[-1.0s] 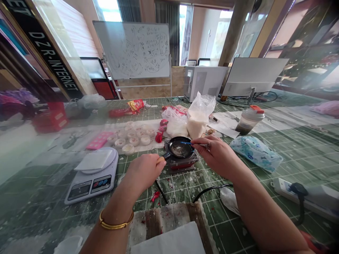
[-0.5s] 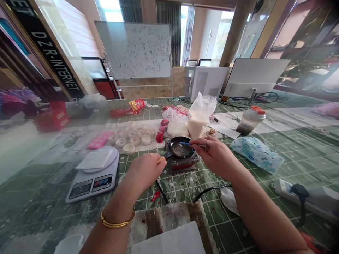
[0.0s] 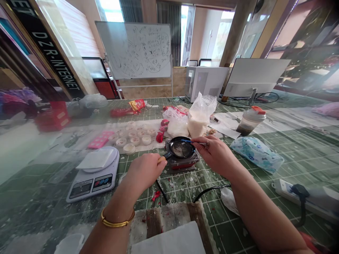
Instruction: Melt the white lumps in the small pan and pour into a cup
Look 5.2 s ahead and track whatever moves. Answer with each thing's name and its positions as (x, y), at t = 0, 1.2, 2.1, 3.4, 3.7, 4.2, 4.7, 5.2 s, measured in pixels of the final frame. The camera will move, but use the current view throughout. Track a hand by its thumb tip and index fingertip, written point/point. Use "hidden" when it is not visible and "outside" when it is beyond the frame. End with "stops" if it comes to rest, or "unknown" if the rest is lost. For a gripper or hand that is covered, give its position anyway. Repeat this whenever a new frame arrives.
small black frying pan: (181, 147) (181, 148) (181, 147) (182, 147) (183, 147) (183, 146) (146, 146) (117, 161)
thin blue stirring spoon: (193, 143) (197, 146) (196, 141) (204, 136) (211, 134) (218, 135) (209, 165) (166, 205)
left hand: (165, 160)/(157, 170) (165, 160)/(157, 171) (165, 160)/(158, 170) (168, 160)/(160, 170) (174, 160)/(163, 169) (175, 156)/(166, 169) (127, 166)/(122, 182) (99, 185)/(95, 201)
right hand: (195, 144)/(190, 142) (195, 148)/(191, 148) (199, 132)/(198, 139) (209, 127)/(207, 133) (216, 126)/(213, 132) (227, 128)/(224, 131) (212, 166)/(207, 163) (178, 216)/(167, 216)

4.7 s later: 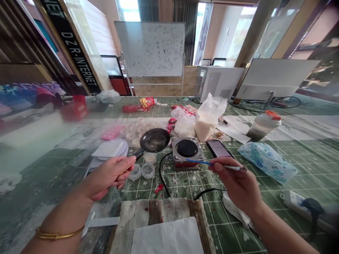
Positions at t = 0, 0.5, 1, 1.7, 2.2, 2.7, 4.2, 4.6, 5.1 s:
small black frying pan: (154, 140) (127, 152) (123, 162) (121, 163) (121, 162) (131, 164) stops
thin blue stirring spoon: (213, 164) (168, 197) (170, 202) (172, 202) (173, 203) (172, 200) (136, 174) stops
left hand: (136, 157)/(131, 170) (111, 170)/(107, 184) (104, 182)/(100, 197) (105, 186)/(97, 200) (104, 188)/(93, 201) (109, 198)/(101, 206) (107, 198)/(100, 204) stops
right hand: (215, 166)/(211, 162) (178, 208)/(168, 206) (180, 212)/(169, 209) (181, 212)/(172, 210) (182, 213)/(172, 211) (181, 212)/(171, 207) (140, 180)/(134, 178) stops

